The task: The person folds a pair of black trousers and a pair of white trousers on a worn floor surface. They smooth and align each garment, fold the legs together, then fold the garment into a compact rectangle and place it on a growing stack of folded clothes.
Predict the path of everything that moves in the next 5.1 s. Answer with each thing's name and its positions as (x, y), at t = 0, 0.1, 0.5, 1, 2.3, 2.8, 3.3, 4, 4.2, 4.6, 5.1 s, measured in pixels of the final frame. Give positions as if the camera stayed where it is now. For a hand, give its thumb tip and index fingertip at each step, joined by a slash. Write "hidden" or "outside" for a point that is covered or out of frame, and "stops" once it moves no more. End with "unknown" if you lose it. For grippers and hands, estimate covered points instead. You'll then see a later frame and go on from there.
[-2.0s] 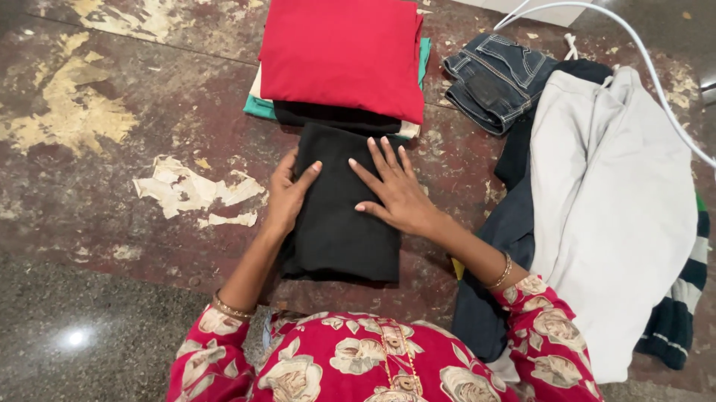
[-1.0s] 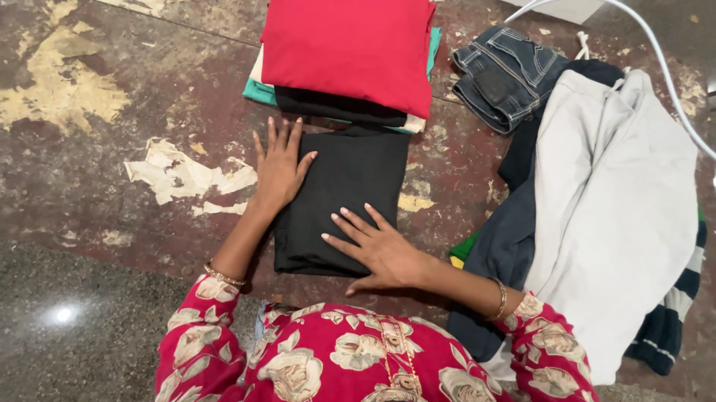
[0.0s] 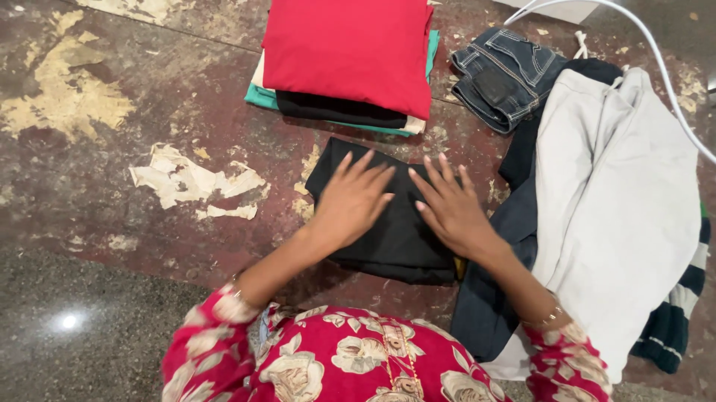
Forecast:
black trousers: (388, 212) (388, 212) (388, 212) (388, 212) (388, 212) (388, 212) (383, 202) (404, 203) (399, 187) (405, 196) (391, 196)
left hand: (391, 198)/(388, 168) (402, 200)/(395, 154) (368, 198)/(342, 152) (359, 170)/(327, 129) (348, 185)/(344, 152) (338, 182)/(341, 158) (338, 280)/(365, 212) (360, 142)/(363, 138) (360, 119)/(358, 115) (361, 171)/(359, 145) (391, 216)/(387, 171)
right hand: (420, 207)/(414, 173) (398, 202)/(407, 163) (404, 205)/(423, 164) (427, 195)/(454, 179) (433, 214)/(438, 172) (414, 272)/(386, 233) (411, 254)/(392, 234) (469, 176)/(458, 148) (462, 141)/(446, 117) (459, 161)/(444, 134) (375, 217)/(383, 172)

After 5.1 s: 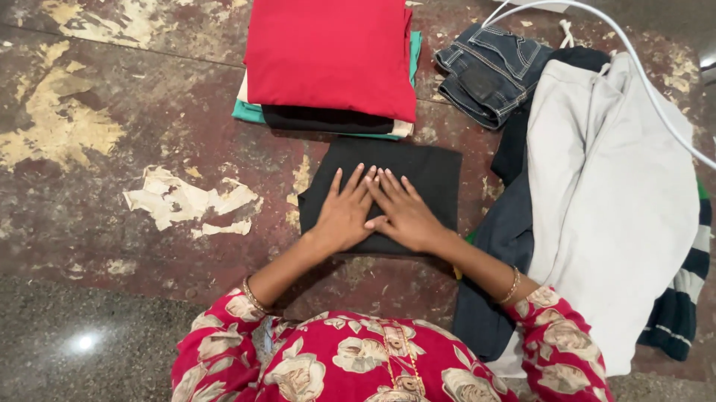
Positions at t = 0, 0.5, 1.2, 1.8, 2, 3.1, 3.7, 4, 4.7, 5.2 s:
black trousers: (384, 198) (384, 198) (384, 198) (385, 198) (384, 198) (374, 190) (330, 20) (335, 24) (327, 18) (327, 18)
left hand: (386, 217)/(378, 173) (343, 185)/(324, 145) (342, 189)/(311, 165) (342, 186)/(319, 152) (343, 170)/(320, 150) (306, 149)/(320, 147) outside (284, 6)/outside (324, 6)/outside (328, 16)/outside
right hand: (370, 220)/(374, 174) (409, 181)/(428, 136) (439, 167)/(466, 150) (433, 176)/(458, 150) (436, 176)/(449, 159) (452, 151)/(447, 161) outside (407, 20)/(418, 13) (406, 26)/outside (313, 9)/outside

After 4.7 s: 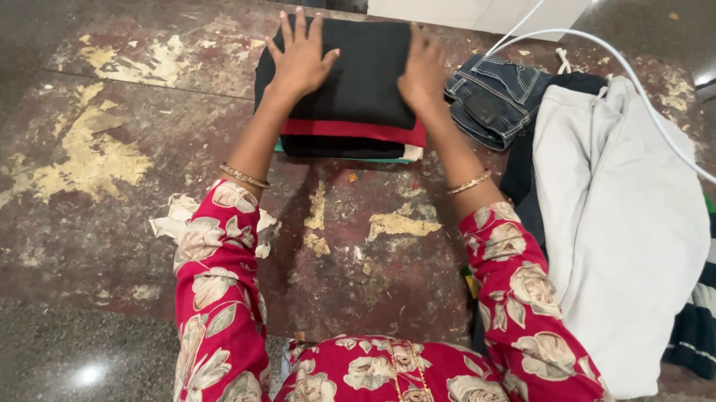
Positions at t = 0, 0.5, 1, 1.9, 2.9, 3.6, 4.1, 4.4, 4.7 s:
left hand: (334, 57)/(313, 18) (337, 64)/(320, 39) (289, 74)/(267, 61) (318, 66)/(298, 42) (282, 118)/(296, 88) (274, 136)/(291, 92) (295, 147)/(286, 97) (315, 150)/(311, 106) (360, 173)/(370, 135)
right hand: (411, 72)/(418, 23) (324, 60)/(351, 40) (375, 50)/(406, 31) (361, 74)/(380, 48) (410, 117)/(385, 92) (409, 143)/(397, 109) (561, 160)/(610, 133) (608, 167)/(610, 146) (612, 146)/(619, 133)

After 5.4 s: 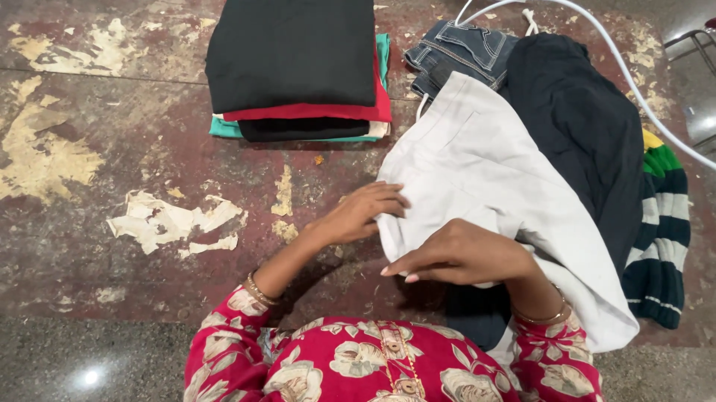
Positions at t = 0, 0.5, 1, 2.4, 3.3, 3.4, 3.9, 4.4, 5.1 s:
white trousers: (503, 195) (468, 205) (454, 239) (451, 229) (364, 255) (355, 249) (363, 221) (362, 221) (372, 201)
left hand: (381, 223)/(403, 216) (300, 231)/(316, 234) (310, 294)/(322, 299) (340, 217)/(335, 189) (154, 271)/(151, 223) (140, 265)/(130, 227) (174, 219)/(162, 222) (235, 225)/(191, 202) (210, 211)/(171, 191)
right hand: (414, 284)/(390, 275) (425, 251)/(406, 214) (398, 241)/(389, 212) (499, 309)/(544, 251) (644, 259)/(630, 233) (606, 210)/(595, 187) (509, 260)/(514, 214) (508, 266)/(509, 246) (642, 105)/(637, 110)

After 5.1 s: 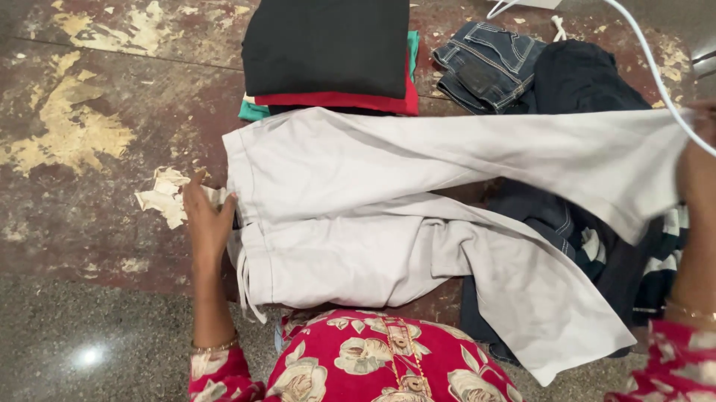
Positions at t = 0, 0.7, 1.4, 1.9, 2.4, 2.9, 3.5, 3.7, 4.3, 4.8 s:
white trousers: (392, 201) (391, 200) (384, 223) (370, 164) (370, 164) (370, 168) (381, 155) (384, 159) (388, 149) (388, 149)
left hand: (233, 196)/(198, 172) (251, 148)/(241, 122) (112, 135)/(103, 130) (229, 40)/(186, 8) (227, 217)/(204, 209) (256, 228)/(240, 224) (202, 218)/(193, 212) (231, 250)/(210, 227) (187, 207)/(185, 202) (162, 189)/(163, 186)
right hand: (680, 128)/(673, 132) (565, 197)/(558, 168) unknown

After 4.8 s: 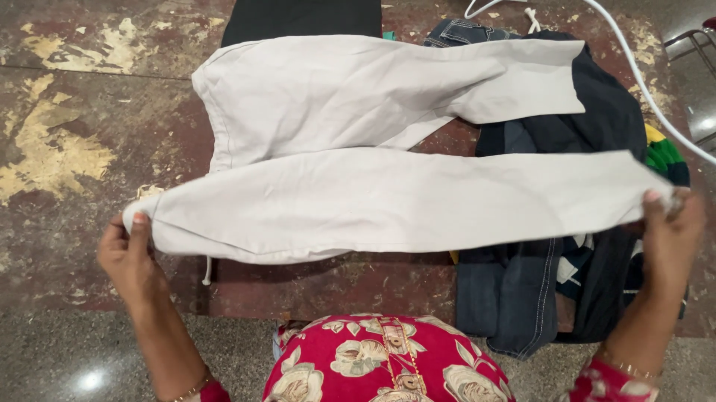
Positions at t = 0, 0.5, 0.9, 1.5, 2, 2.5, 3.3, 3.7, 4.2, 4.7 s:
white trousers: (369, 156) (371, 149) (372, 172) (374, 174) (371, 175) (372, 171) (371, 175) (370, 173) (381, 164) (378, 149)
left hand: (141, 214)/(141, 210) (120, 216)/(121, 212) (198, 269)/(206, 266) (220, 250)/(207, 228) (232, 187)/(225, 179) (229, 163)/(219, 155) (202, 103)/(195, 97) (166, 80)/(152, 77) (71, 49)/(64, 57) (207, 99)/(172, 72)
right hand: (649, 195)/(663, 196) (640, 137)/(650, 135) (655, 209)/(661, 210) (623, 189)/(644, 184) (616, 185)/(640, 174) (613, 186)/(638, 176) (596, 67)/(602, 45) (573, 57)/(587, 45) (699, 65)/(706, 56) (616, 94)/(628, 78)

